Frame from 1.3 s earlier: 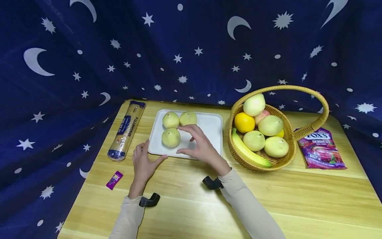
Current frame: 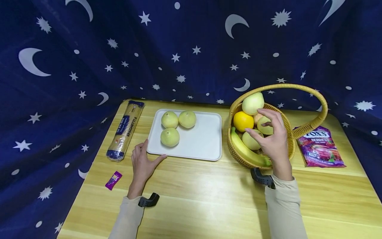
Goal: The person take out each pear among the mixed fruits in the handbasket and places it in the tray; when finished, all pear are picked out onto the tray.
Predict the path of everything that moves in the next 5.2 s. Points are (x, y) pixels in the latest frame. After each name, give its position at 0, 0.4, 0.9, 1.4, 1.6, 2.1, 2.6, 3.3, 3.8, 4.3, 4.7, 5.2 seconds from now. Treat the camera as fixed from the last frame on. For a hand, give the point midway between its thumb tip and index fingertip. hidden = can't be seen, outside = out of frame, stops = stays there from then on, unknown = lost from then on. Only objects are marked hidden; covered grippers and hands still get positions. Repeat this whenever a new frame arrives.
pale green pear: (267, 124) (267, 124) (267, 124) (269, 124) (269, 124) (269, 124) (270, 124) (269, 124) (269, 123) (268, 122) (266, 121) (258, 122)
right hand: (258, 120) (275, 118) (280, 118) (280, 118) (278, 119) (278, 120) (277, 120) (277, 121) (276, 122) (276, 122) (273, 122) (265, 123)

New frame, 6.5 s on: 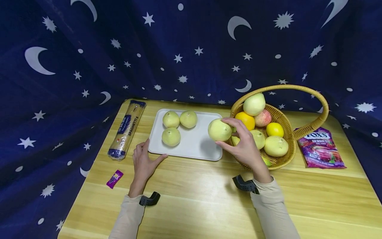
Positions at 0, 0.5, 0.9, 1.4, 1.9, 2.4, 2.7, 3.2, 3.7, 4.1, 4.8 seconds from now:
pale green pear: (220, 131) (210, 133) (201, 133) (195, 132) (192, 134) (189, 136) stops
right hand: (224, 133) (213, 135) (204, 134) (197, 132) (193, 134) (190, 136) (191, 136) (190, 135) (190, 135) (190, 135) (199, 135)

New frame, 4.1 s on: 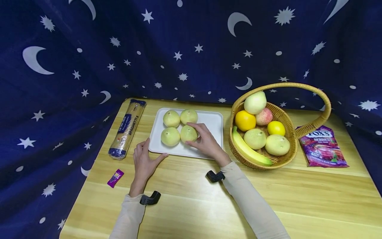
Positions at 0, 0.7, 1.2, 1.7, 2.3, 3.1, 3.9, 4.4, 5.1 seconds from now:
right hand: (190, 134) (199, 134) (219, 134) (242, 131) (265, 129) (266, 133) (261, 139) stops

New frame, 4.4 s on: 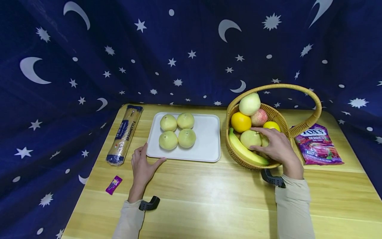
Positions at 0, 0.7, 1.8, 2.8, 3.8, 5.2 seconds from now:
pale green pear: (251, 139) (251, 139) (251, 139) (254, 130) (217, 132) (202, 129)
right hand: (256, 139) (256, 139) (256, 138) (262, 132) (221, 134) (205, 128)

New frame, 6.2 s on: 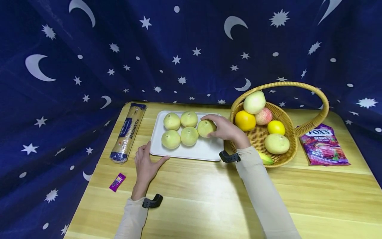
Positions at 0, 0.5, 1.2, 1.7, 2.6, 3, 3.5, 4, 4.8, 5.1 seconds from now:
right hand: (209, 128) (208, 129) (208, 126) (209, 125) (207, 124) (212, 127) (225, 133) (247, 119) (262, 105) (262, 104)

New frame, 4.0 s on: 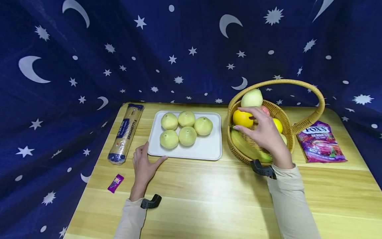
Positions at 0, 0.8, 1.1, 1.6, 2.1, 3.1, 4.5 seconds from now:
whitish green pear: (252, 100) (252, 100) (251, 100) (251, 101) (251, 102) (251, 102) (251, 114)
right hand: (244, 118) (259, 104) (259, 102) (255, 101) (254, 101) (256, 102) (258, 117)

